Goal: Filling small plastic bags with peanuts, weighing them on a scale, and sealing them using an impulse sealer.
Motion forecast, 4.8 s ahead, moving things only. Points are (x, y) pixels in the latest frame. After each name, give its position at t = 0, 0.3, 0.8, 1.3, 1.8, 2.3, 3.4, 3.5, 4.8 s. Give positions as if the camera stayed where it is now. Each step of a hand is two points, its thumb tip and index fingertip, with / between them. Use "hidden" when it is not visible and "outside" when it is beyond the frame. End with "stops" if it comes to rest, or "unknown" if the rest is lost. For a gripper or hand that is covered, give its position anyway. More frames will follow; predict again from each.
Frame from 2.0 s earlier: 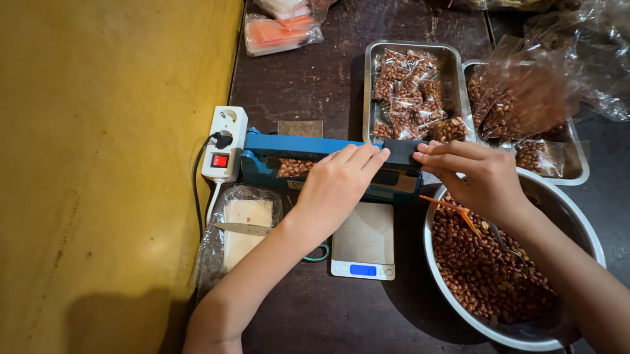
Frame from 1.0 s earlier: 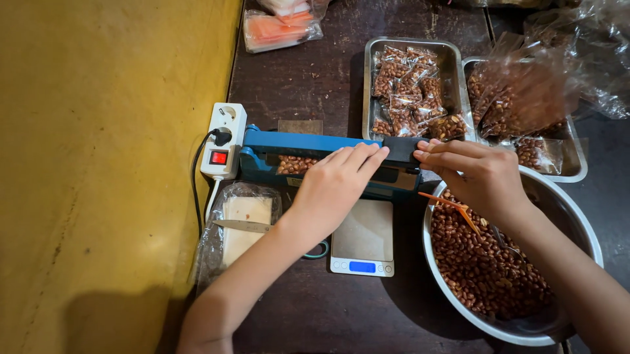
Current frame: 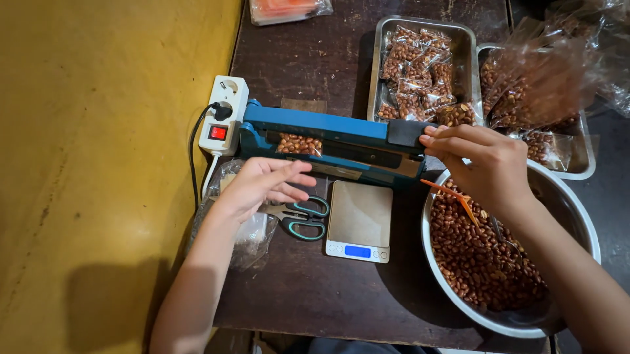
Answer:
small clear bag of peanuts: (300, 142) (300, 142) (301, 143) (300, 143) (301, 143) (301, 143) (371, 201) (374, 205) (364, 224)
left hand: (301, 166)/(313, 168) (283, 147)/(300, 158) (283, 147)/(296, 156) (284, 148)/(296, 155) (283, 148)/(296, 153) (284, 148)/(295, 152) (355, 223)/(366, 208) (356, 225)/(367, 210) (366, 221)/(368, 225)
right hand: (429, 145)/(425, 143) (431, 144)/(423, 141) (428, 145)/(425, 146) (426, 147)/(424, 146) (425, 147)/(426, 147) (445, 137)/(435, 123) (387, 196)/(380, 162) (389, 194)/(383, 155) (369, 228)/(371, 220)

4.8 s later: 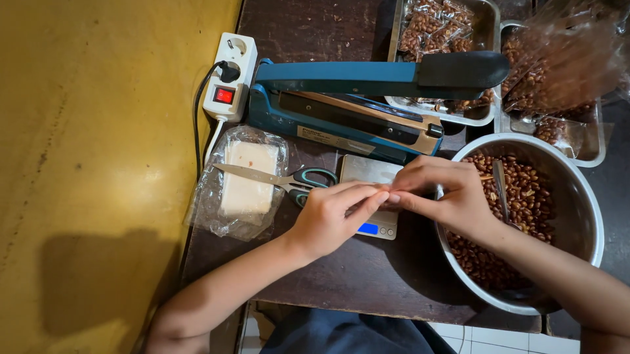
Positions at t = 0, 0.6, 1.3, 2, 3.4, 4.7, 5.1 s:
blue impulse sealer with hinged arm: (366, 92) (366, 92) (366, 92) (366, 92) (365, 94) (353, 101) (352, 101)
small clear bag of peanuts: (384, 195) (381, 179) (379, 165) (328, 120) (312, 114) stops
left hand: (386, 192)/(387, 197) (362, 167)/(369, 173) (369, 178)/(366, 151) (316, 132)/(311, 126) (298, 116)/(295, 110) stops
right hand: (388, 200)/(391, 192) (398, 179)/(406, 185) (404, 169)/(408, 174) (483, 109)/(524, 61) (465, 111)/(483, 80) (479, 129)/(456, 107) (474, 127)/(454, 113)

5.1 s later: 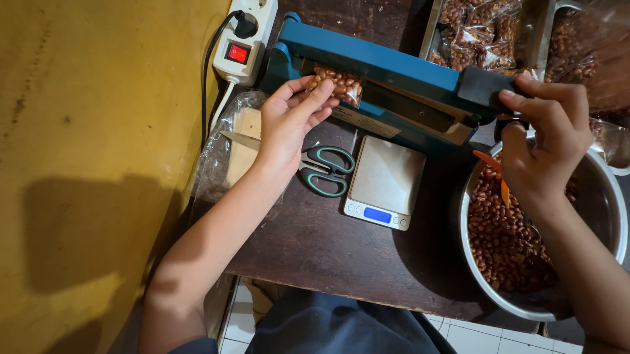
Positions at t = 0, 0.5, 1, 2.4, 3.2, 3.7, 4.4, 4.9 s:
right hand: (525, 119)/(507, 100) (510, 92)/(494, 100) (517, 93)/(494, 99) (532, 91)/(496, 100) (536, 94)/(497, 96) (531, 91)/(491, 101) (537, 93)/(498, 98) (536, 91)/(498, 97)

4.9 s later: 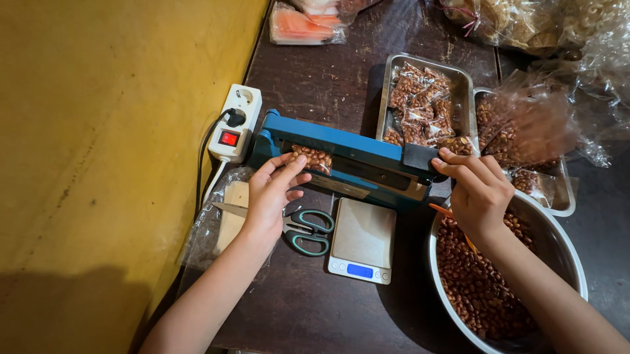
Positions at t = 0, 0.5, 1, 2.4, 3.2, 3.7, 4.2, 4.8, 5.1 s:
blue impulse sealer with hinged arm: (348, 151) (348, 151) (354, 141) (361, 142) stops
small clear bag of peanuts: (312, 157) (312, 158) (312, 155) (381, 217) (384, 235) (379, 220) (470, 250) (539, 253) (536, 242)
left hand: (302, 159)/(294, 156) (300, 159)/(294, 156) (301, 158)/(295, 155) (370, 239)/(379, 210) (376, 235)/(378, 225) (362, 210)/(368, 208) (465, 255)/(465, 238) (540, 237)/(538, 235) (523, 234)/(523, 228)
right hand: (461, 158)/(436, 164) (464, 162)/(436, 163) (478, 161)/(459, 139) (399, 218)/(397, 206) (393, 229)/(398, 228) (410, 218)/(409, 213) (481, 246)/(485, 210) (548, 249)/(556, 238) (558, 253)/(566, 250)

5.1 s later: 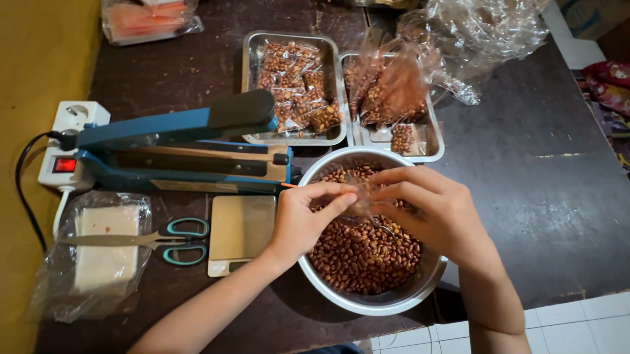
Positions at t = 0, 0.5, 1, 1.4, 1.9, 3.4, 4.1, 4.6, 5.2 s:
small clear bag of peanuts: (358, 199) (354, 193) (339, 192) (330, 186) (337, 193) (357, 204) (355, 209) (354, 214) (359, 214)
long metal spoon: (382, 226) (382, 226) (382, 226) (382, 226) (364, 197) (423, 166) (407, 166) (393, 175) (392, 188)
left hand: (353, 193)/(355, 187) (343, 189)/(344, 182) (330, 184)/(332, 176) (312, 173)/(317, 166) (329, 182)/(331, 175) (348, 203)/(350, 197) (351, 207)/(352, 199) (349, 203)/(351, 190) (349, 226)/(357, 182)
right hand: (371, 205)/(374, 201) (387, 178)/(393, 174) (358, 196)/(350, 188) (358, 186)/(359, 175) (361, 179)/(353, 179) (479, 108)/(465, 114) (467, 112)/(453, 120) (446, 128)/(445, 130) (456, 160)/(453, 159)

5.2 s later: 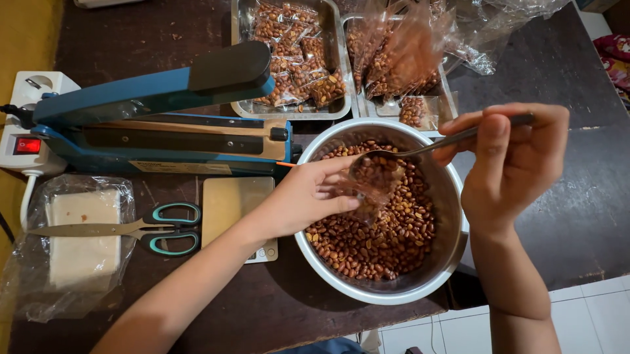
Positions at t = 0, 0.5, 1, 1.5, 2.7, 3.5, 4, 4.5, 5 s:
small clear bag of peanuts: (369, 192) (361, 176) (358, 179) (360, 179) (361, 178) (361, 171) (358, 180) (360, 188) (355, 189)
long metal spoon: (436, 146) (462, 150) (459, 148) (463, 146) (445, 124) (481, 119) (460, 138) (456, 143) (455, 139)
left hand: (358, 206)/(366, 156) (352, 191)/(362, 158) (347, 189)/(361, 155) (348, 188)/(367, 159) (349, 190)/(359, 159) (346, 186)/(364, 155) (345, 191)/(365, 165) (341, 195)/(369, 172) (344, 195)/(368, 173)
right hand: (500, 118)/(493, 118) (564, 148)/(551, 138) (559, 136)/(546, 130) (582, 132)/(554, 124) (513, 74)/(508, 75) (588, 89)/(572, 75) (559, 112)/(536, 105) (532, 105)/(515, 101) (525, 79)/(509, 84)

